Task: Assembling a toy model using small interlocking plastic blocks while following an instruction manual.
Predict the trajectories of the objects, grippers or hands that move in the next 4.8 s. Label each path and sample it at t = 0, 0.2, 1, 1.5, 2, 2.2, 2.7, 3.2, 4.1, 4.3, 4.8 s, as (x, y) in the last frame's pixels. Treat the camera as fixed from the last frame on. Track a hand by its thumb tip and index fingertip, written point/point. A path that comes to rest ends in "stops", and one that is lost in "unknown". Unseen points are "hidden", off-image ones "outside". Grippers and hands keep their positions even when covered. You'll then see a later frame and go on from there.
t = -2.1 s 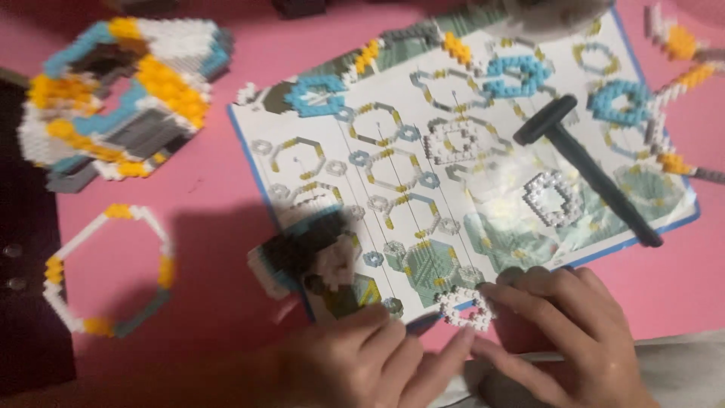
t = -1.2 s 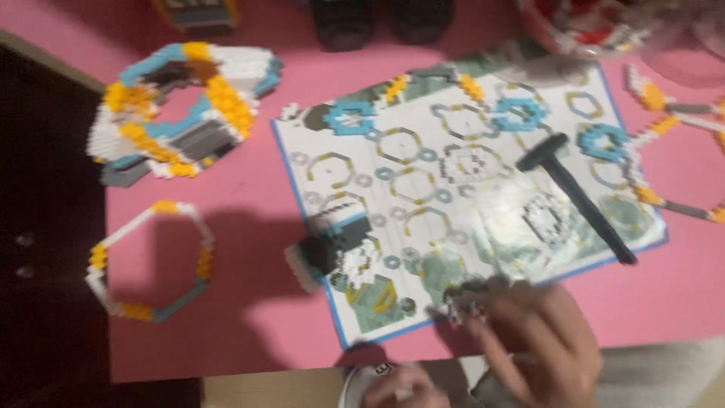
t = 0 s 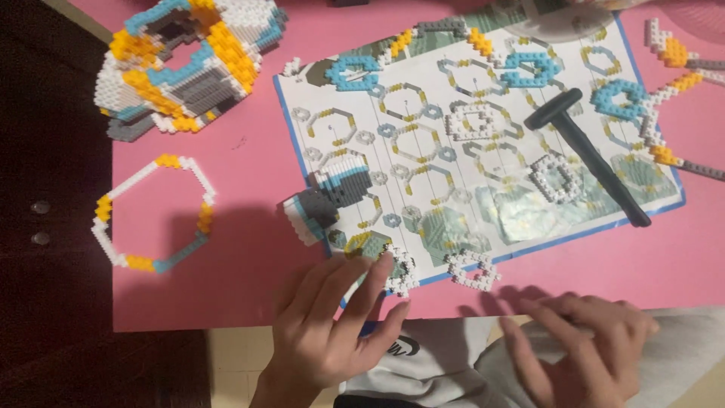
small white block ring: (472, 270) (472, 270) (493, 259) (499, 257) (503, 253) (500, 255) (497, 256) (495, 263) (519, 263) (519, 259) (520, 252)
small white block ring: (399, 271) (398, 265) (424, 259) (428, 271) (434, 268) (437, 267) (437, 265) (422, 259) (399, 258) stops
white, blue and gray block tube: (343, 180) (343, 180) (343, 180) (343, 180) (343, 180) (343, 180) (343, 180) (343, 180) (343, 180) (355, 177) (382, 173)
left hand: (399, 292)/(386, 257) (433, 287)/(380, 255) (418, 279)/(411, 224) (429, 286)/(419, 243) (437, 277)/(427, 257) (441, 276)/(432, 249) (443, 274)/(428, 248) (425, 275)/(410, 234) (368, 172)/(327, 146) (375, 193)/(342, 156) (408, 203)/(379, 154)
right hand: (506, 317)/(529, 305) (536, 317)/(557, 303) (494, 303)/(510, 257) (493, 314)/(509, 264) (490, 316)/(510, 259) (490, 321)/(511, 261) (491, 314)/(509, 267) (499, 302)/(515, 258) (508, 284)/(535, 247) stops

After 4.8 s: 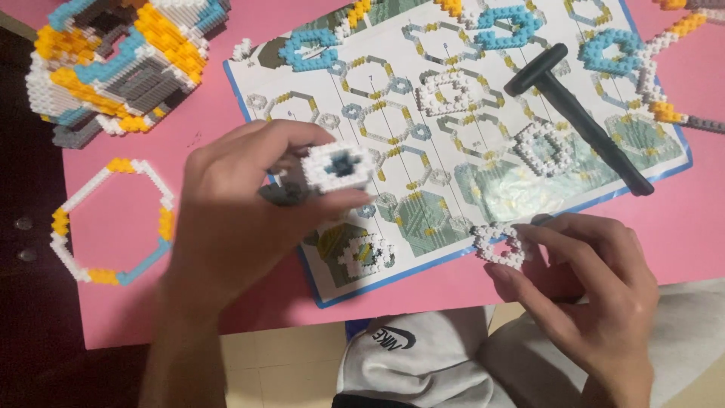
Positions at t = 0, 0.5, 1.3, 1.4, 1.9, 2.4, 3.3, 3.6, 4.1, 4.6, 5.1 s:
small white block ring: (501, 246) (508, 239) (511, 236) stops
white, blue and gray block tube: (334, 169) (451, 254) (480, 365) (477, 354) (480, 353) (487, 351) (476, 330) (476, 332) (486, 330) (487, 333) (471, 306)
left hand: (367, 201)/(327, 147) (479, 275)/(425, 209) outside/(475, 339) (494, 398)/(484, 340) (515, 404)/(478, 327) (518, 400)/(479, 325) (499, 338)/(460, 284) (506, 367)/(483, 322) (470, 369)/(468, 314) (483, 358)/(496, 341) (469, 325)/(453, 290)
right hand: (501, 276)/(527, 233) (499, 268)/(544, 225) (514, 265)/(548, 231) (516, 265)/(551, 231) (531, 373)/(533, 328) (494, 403)/(505, 331) (474, 363)/(504, 331) (473, 406)/(505, 325) (469, 376)/(507, 316) (471, 376)/(500, 315) (510, 368)/(519, 305)

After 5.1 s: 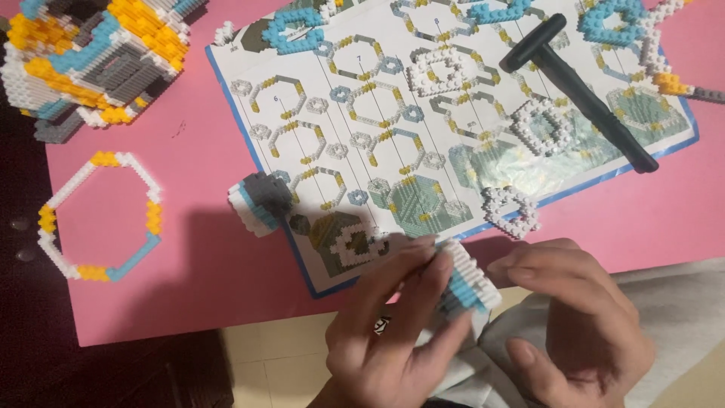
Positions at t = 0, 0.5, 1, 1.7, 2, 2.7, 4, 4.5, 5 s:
white, blue and gray block tube: (464, 281) (463, 291) (490, 326) (499, 326) (500, 325) (497, 329) (481, 310) stops
left hand: (464, 302)/(445, 264) (477, 319)/(437, 264) (472, 363)/(482, 315) (497, 375)/(509, 320) (495, 366)/(505, 326) (501, 364)/(510, 335) (490, 358)/(491, 311) stops
right hand: (506, 344)/(514, 280) (464, 367)/(479, 285) (472, 370)/(485, 305) (489, 367)/(520, 305) (478, 349)/(517, 296) (472, 355)/(486, 312) (466, 359)/(477, 289) (467, 353)/(478, 285) (460, 351)/(478, 286)

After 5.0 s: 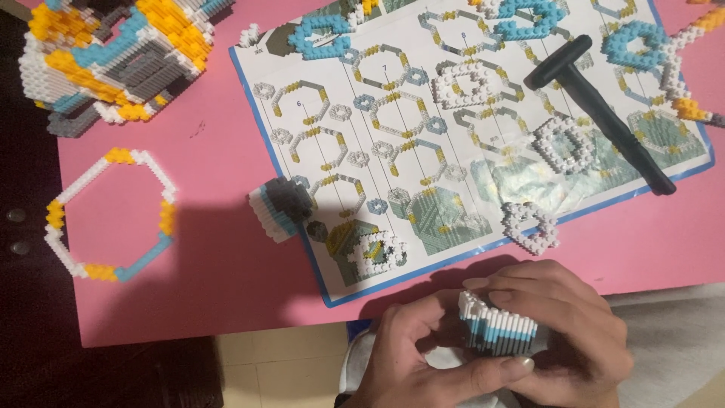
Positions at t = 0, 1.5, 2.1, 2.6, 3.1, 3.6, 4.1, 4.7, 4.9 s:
white, blue and gray block tube: (497, 325) (501, 334) (503, 336) (505, 337) (511, 374) (513, 371) (470, 361) (463, 344) (487, 363)
left hand: (506, 375)/(508, 329) (492, 372)/(497, 306) (505, 385)/(515, 331) (503, 381)/(513, 330) (521, 397)/(522, 342) (526, 390)/(515, 341) (506, 407)/(484, 332) (493, 383)/(485, 313) outside/(505, 339)
right hand: (475, 368)/(493, 302) (463, 366)/(488, 303) (481, 382)/(479, 298) (479, 379)/(484, 300) (455, 368)/(478, 303) (457, 372)/(481, 312) (508, 366)/(574, 271) (508, 266)/(561, 218) (512, 265)/(553, 223)

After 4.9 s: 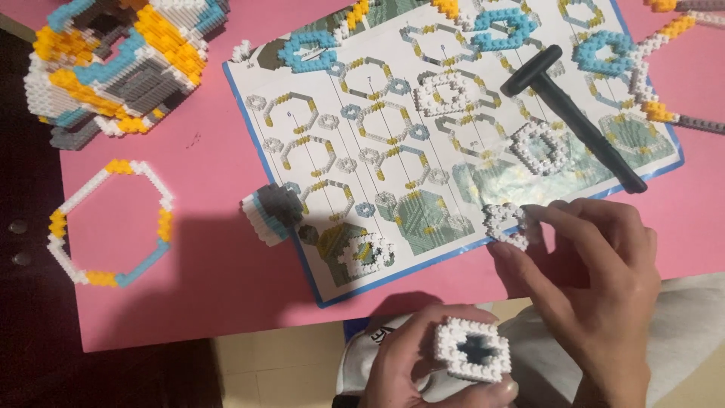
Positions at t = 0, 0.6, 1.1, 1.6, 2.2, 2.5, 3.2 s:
small white block ring: (506, 226) (527, 269) (510, 260) (497, 256) (500, 257) (505, 258) (471, 294)
white, blue and gray block tube: (471, 350) (476, 343) (471, 339) (477, 344) (475, 335) (474, 305) (461, 317)
left hand: (498, 398)/(489, 328) (500, 389)/(491, 323) (498, 382)/(490, 320) (508, 388)/(495, 317) (491, 344)/(485, 302) (491, 325)/(478, 277) (458, 308)/(433, 222)
right hand: (497, 259)/(535, 217) (516, 307)/(544, 250) (501, 299)/(525, 246) (492, 303)/(513, 246) (504, 306)/(515, 253) (504, 308)/(517, 254) (455, 338)/(468, 287)

